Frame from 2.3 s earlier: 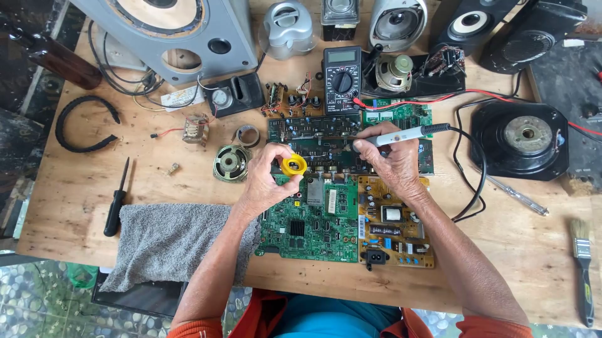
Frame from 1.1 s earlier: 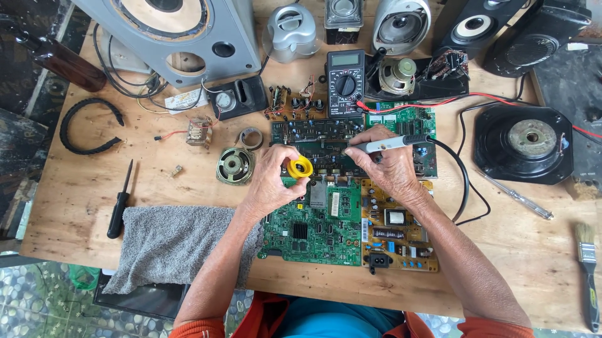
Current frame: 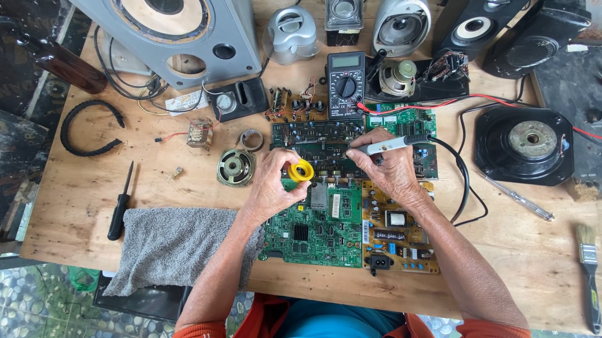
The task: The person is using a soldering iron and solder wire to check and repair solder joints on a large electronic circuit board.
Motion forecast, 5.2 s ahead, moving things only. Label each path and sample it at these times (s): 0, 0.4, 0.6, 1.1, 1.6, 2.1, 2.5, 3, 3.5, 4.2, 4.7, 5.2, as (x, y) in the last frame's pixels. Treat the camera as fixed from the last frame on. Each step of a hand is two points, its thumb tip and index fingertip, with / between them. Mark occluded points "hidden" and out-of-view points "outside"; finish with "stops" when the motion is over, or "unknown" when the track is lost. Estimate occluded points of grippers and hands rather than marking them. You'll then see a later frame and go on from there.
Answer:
grey soldering iron: (374, 148) (374, 149) (374, 151) (381, 148) (389, 151) (381, 152) (373, 155) stops
yellow solder wire spool: (301, 171) (300, 172) (297, 172) (298, 175) (292, 181) (300, 176) stops

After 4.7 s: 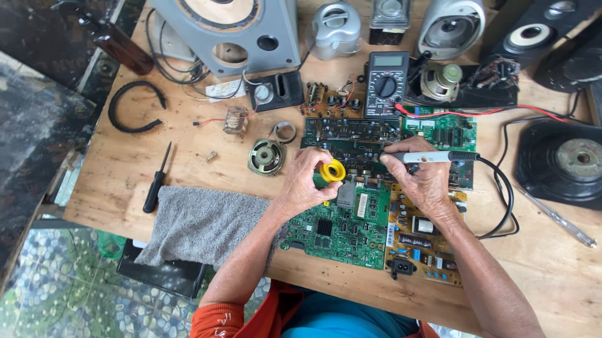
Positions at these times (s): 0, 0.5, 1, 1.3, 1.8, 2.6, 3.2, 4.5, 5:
grey soldering iron: (411, 157) (411, 157) (448, 142) (478, 125) (451, 115) (439, 113) (431, 115) stops
yellow solder wire spool: (332, 171) (332, 172) (331, 170) (340, 157) (351, 133) stops
left hand: (335, 185)/(329, 164) (335, 186)/(328, 165) (335, 181)/(326, 163) (342, 166)/(334, 149) (351, 146)/(350, 123) (350, 147)/(347, 125) stops
right hand: (384, 155)/(387, 148) (382, 156)/(386, 148) (416, 137)/(419, 133) (446, 116)/(447, 113) (424, 110)/(426, 110) (412, 108)/(414, 107) (404, 111)/(408, 109) stops

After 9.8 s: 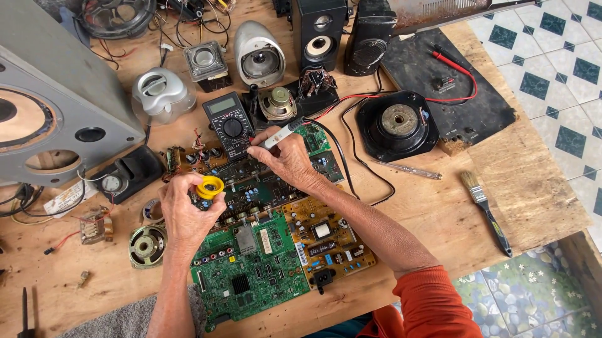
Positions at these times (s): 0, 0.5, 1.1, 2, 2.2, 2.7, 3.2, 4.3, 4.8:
grey soldering iron: (271, 141) (280, 138) (298, 135) (325, 121) (332, 114) (330, 103) (345, 111) (340, 133) (348, 128)
yellow solder wire spool: (210, 188) (208, 188) (206, 186) (219, 186) (230, 176) (230, 157) (252, 169) (251, 179) (248, 179)
left hand: (218, 196)/(198, 183) (217, 196)/(196, 183) (216, 193)/(194, 183) (231, 194)/(209, 182) (239, 183)/(219, 170) (240, 163)/(219, 150) (263, 179)/(245, 158) (262, 188)/(246, 177) (258, 186)/(242, 178)
right hand: (251, 145)/(254, 141) (257, 141)/(260, 139) (274, 139)/(275, 137) (300, 123)/(298, 121) (306, 114)/(306, 112) (304, 100)/(305, 101) (321, 108)/(321, 111) (314, 133)/(314, 131) (327, 123)/(326, 125)

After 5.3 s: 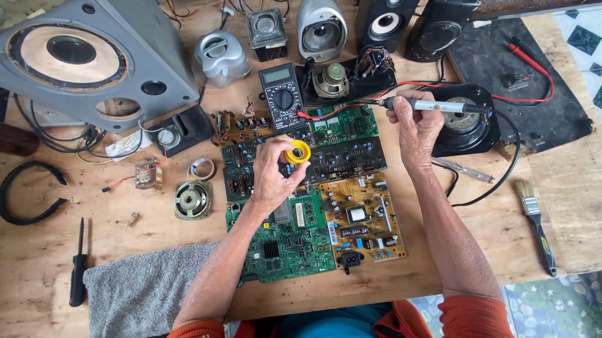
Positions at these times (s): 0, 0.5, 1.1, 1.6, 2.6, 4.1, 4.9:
grey soldering iron: (420, 104) (407, 102) (391, 122) (389, 125) (392, 123) (398, 136) (398, 137)
yellow solder wire spool: (297, 152) (298, 154) (308, 160) (308, 159) (310, 160) (307, 162) (305, 166)
left hand: (305, 162)/(292, 151) (306, 163)/(293, 152) (316, 169)/(305, 150) (317, 168)/(306, 149) (315, 168)/(310, 157) (312, 171)/(305, 166) (311, 176)/(303, 169)
right hand: (399, 96)/(399, 95) (375, 100)/(379, 94) (364, 123)/(367, 119) (363, 126)/(368, 122) (366, 125)/(371, 121) (369, 136)/(374, 131) (370, 139)/(374, 135)

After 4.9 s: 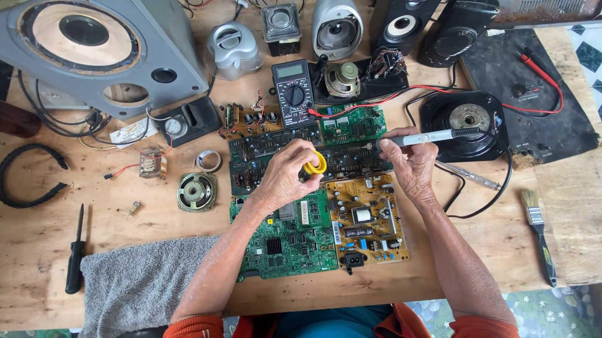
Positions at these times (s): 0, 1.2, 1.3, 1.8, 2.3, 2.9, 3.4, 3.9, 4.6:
left hand: (319, 174)/(313, 166) (317, 174)/(313, 155) stops

